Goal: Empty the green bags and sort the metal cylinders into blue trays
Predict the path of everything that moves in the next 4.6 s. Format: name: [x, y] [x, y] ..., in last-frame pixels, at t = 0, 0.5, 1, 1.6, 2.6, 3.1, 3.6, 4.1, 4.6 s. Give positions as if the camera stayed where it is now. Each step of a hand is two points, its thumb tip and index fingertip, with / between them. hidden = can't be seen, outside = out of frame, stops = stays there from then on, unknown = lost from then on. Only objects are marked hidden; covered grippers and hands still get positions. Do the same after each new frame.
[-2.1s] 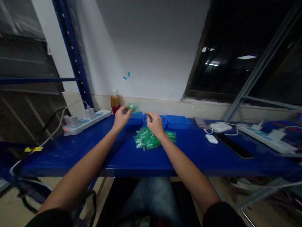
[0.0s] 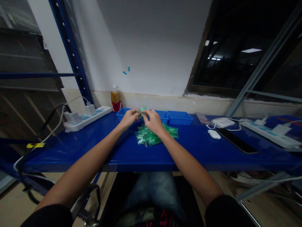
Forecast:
small green plastic bag: [143, 112] [147, 111] [143, 111] [142, 113] [135, 116] hidden hidden hidden hidden
small green plastic bag: hidden hidden hidden hidden [146, 125] [145, 114] [142, 114] [140, 113] [136, 116]
left hand: [141, 113]/[142, 114] [143, 117]/[146, 114] [143, 114]/[144, 111] [139, 108]/[139, 117] [130, 108]/[127, 106] [140, 108]/[142, 114] [145, 116]/[145, 114] [137, 110]/[137, 114] [135, 110]/[136, 115]
right hand: [143, 116]/[140, 114] [151, 112]/[149, 111] [144, 113]/[143, 116] [146, 117]/[140, 113] [146, 127]/[146, 125] [150, 113]/[148, 114] [147, 110]/[146, 118] [145, 115]/[142, 114] [148, 125]/[142, 119]

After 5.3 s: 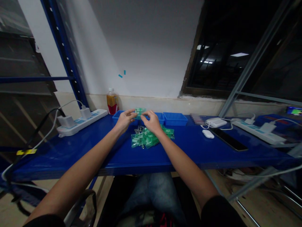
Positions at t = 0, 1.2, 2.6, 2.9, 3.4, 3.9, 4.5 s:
small green plastic bag: [140, 113] [127, 116] hidden hidden hidden hidden hidden
small green plastic bag: hidden hidden [147, 131] [145, 130] [143, 116] [144, 114] [129, 115]
left hand: [138, 114]/[136, 111] [124, 110]/[122, 108] [127, 114]/[125, 108] [137, 115]/[137, 114] [144, 121]/[145, 119] [143, 121]/[142, 121] [124, 115]/[127, 109]
right hand: [142, 116]/[142, 116] [138, 130]/[138, 126] [146, 133]/[145, 127] [148, 128]/[144, 118] [146, 116]/[148, 114] [147, 115]/[150, 120] [144, 124]/[143, 124]

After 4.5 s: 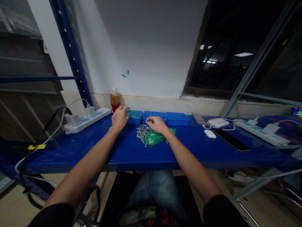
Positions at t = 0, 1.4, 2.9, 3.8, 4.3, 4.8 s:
small metal cylinder: hidden [144, 118] [153, 110] stops
small metal cylinder: hidden hidden [144, 123] [146, 117] [145, 115] [160, 115]
left hand: [127, 113]/[130, 108] [144, 119]/[145, 119] [142, 124]/[146, 123] [144, 118]/[147, 118] [143, 114]/[144, 115] [140, 125]/[141, 127]
right hand: [147, 123]/[146, 123] [145, 119]/[146, 123] [156, 108]/[152, 111] unknown

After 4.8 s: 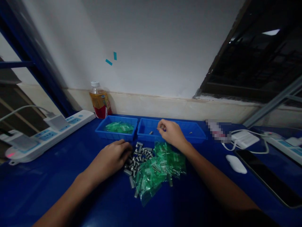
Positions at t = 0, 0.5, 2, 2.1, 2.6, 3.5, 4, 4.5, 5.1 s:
left hand: [131, 150]/[133, 151] [127, 151]/[132, 150] [127, 153]/[131, 150] [126, 153]/[131, 150] [133, 148]/[134, 149] [129, 152]/[132, 151] [132, 149]/[135, 148] [138, 152]/[141, 147] [135, 148]/[138, 145]
right hand: [157, 129]/[156, 129] [149, 129]/[152, 135] [181, 129]/[182, 128] [174, 131]/[175, 130] [135, 150]/[134, 146] [180, 128]/[181, 128] [139, 150]/[138, 146] [141, 146]/[146, 154] [170, 130]/[170, 130]

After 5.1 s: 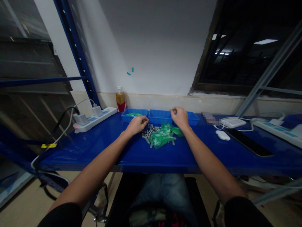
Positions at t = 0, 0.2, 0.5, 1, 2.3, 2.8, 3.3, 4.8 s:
left hand: [148, 122]/[149, 122] [148, 128]/[149, 126] [147, 124]/[148, 123] [151, 122]/[152, 115] [147, 131]/[148, 131] [151, 119]/[149, 119] [151, 119]/[150, 118] [148, 121]/[150, 121]
right hand: [171, 111]/[171, 112] [180, 112]/[180, 112] [179, 112]/[178, 115] [155, 122]/[153, 119] [178, 112]/[178, 113] [155, 118]/[154, 116] [152, 120]/[152, 121] [169, 113]/[169, 113]

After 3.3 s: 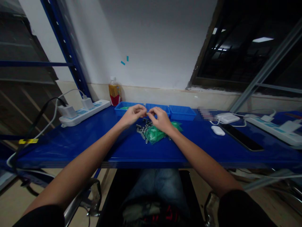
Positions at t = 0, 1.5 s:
right hand: [148, 114]/[149, 115] [166, 107]/[166, 108]

